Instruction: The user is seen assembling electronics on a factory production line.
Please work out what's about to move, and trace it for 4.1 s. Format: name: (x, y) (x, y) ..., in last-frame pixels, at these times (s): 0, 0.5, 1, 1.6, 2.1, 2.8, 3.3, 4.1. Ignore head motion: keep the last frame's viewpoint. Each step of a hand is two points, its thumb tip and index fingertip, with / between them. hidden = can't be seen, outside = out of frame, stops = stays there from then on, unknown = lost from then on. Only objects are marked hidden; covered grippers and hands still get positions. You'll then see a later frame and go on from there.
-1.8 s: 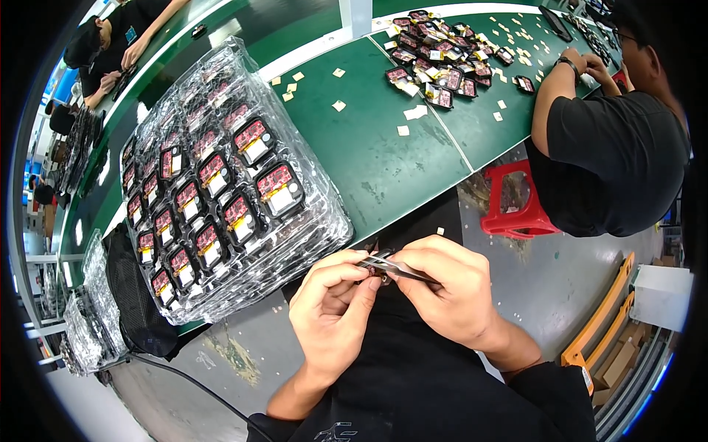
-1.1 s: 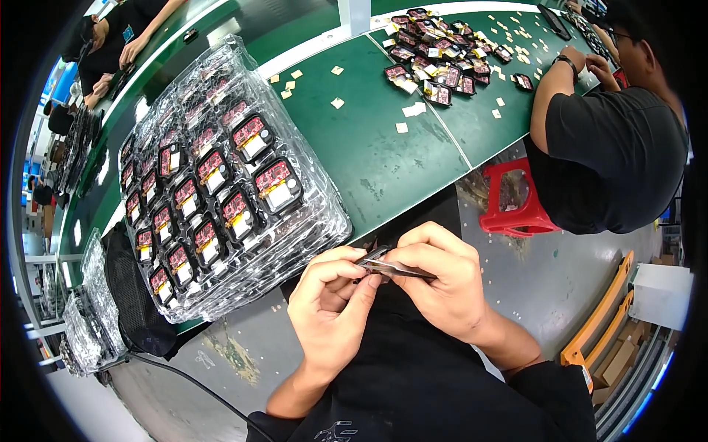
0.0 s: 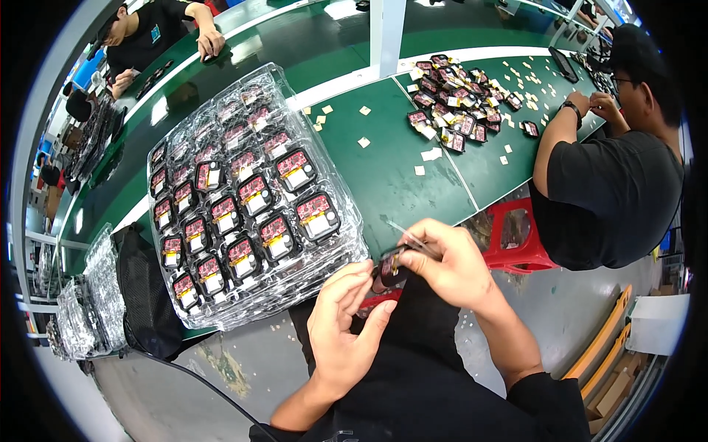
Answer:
metal tweezers: (414, 238) (374, 158) hidden hidden hidden (425, 324) (417, 314) (405, 297)
black module with red circuit board: (392, 269) (358, 182) stops
black module with red circuit board: (420, 124) (420, 124) (418, 128) (411, 148) (409, 164) (389, 316) (379, 309) (377, 302)
left hand: (387, 304)/(366, 279) (391, 322)/(380, 296) (387, 371)/(391, 347) (362, 384)/(363, 357) (403, 369)/(406, 345) (386, 328)/(379, 286) (391, 324)/(384, 290) (366, 309)/(367, 303)
right hand: (403, 254)/(405, 241) (369, 163)/(379, 155) (422, 140)/(422, 132) (400, 198)/(387, 171) (403, 179)/(415, 163) (405, 340)/(403, 299) (392, 312)/(392, 292) (420, 309)/(419, 287)

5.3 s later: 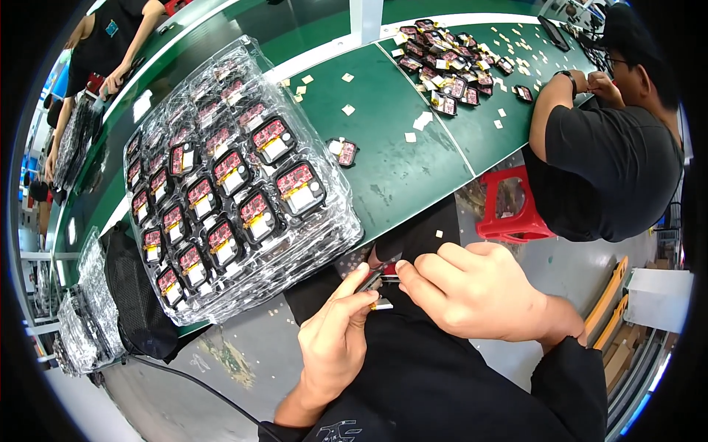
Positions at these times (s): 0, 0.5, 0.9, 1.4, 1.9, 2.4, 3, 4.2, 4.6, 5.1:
metal tweezers: (392, 277) (395, 282) (396, 282) (425, 279) (398, 287) (419, 246) (411, 258) (397, 286) (388, 283) (386, 267)
black module with red circuit board: (374, 284) (377, 287) (378, 288) (377, 289) (375, 284) (373, 284) (369, 279) (365, 282) (359, 281) (371, 278)
left hand: (371, 299)/(369, 291) (373, 301)/(371, 293) (372, 300)/(371, 292) (362, 293)/(363, 286) (362, 291)/(363, 280) (358, 286)/(360, 274) (362, 290)/(355, 273) (368, 293)/(359, 267) (362, 290)/(357, 266) (367, 294)/(363, 273)
right hand: (429, 292)/(418, 268) (427, 289)/(429, 279) (428, 292)/(434, 284) (441, 282)/(454, 275) (420, 286)/(423, 279) (416, 261)/(430, 244) (387, 285)/(387, 271) (393, 286)/(382, 275) (381, 284)/(374, 272) (376, 282)/(377, 264)

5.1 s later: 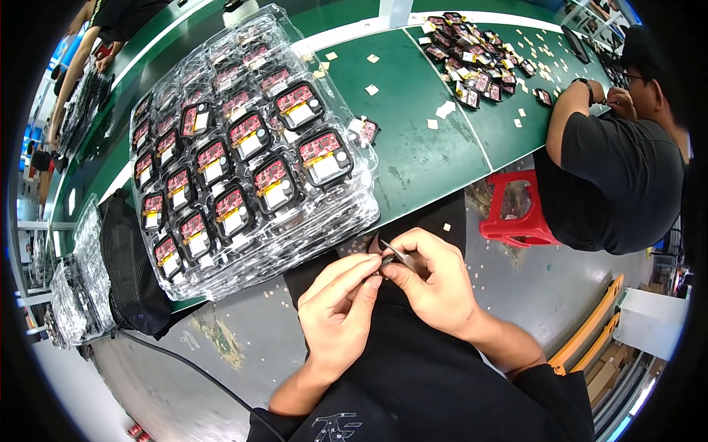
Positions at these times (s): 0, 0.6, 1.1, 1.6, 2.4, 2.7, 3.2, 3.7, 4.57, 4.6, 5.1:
metal tweezers: (398, 254) (444, 163) (461, 104) (476, 130) (418, 264) (416, 269) (426, 260) (402, 249) (395, 260) (395, 260) (389, 260)
black module with red circuit board: (386, 263) (410, 170) (380, 158) stops
black module with red circuit board: (467, 96) (467, 96) (470, 95) (466, 131) (394, 264) (379, 259) (381, 264) (373, 255) (364, 260) stops
left hand: (376, 281)/(375, 258) (382, 288)/(362, 248) (386, 293)/(374, 261) (396, 288)/(394, 261) (389, 283)/(372, 240) (378, 273)/(382, 260) (380, 286)/(384, 274) (367, 272)/(363, 259) (363, 275)/(359, 264) stops
right hand: (386, 269)/(389, 249) (418, 175)/(426, 160) (461, 117)/(466, 106) (463, 146)/(477, 126) (393, 285)/(400, 241) (398, 285)/(397, 253) (396, 277)/(390, 246) (410, 266)/(409, 236) (409, 271)/(413, 256) stops

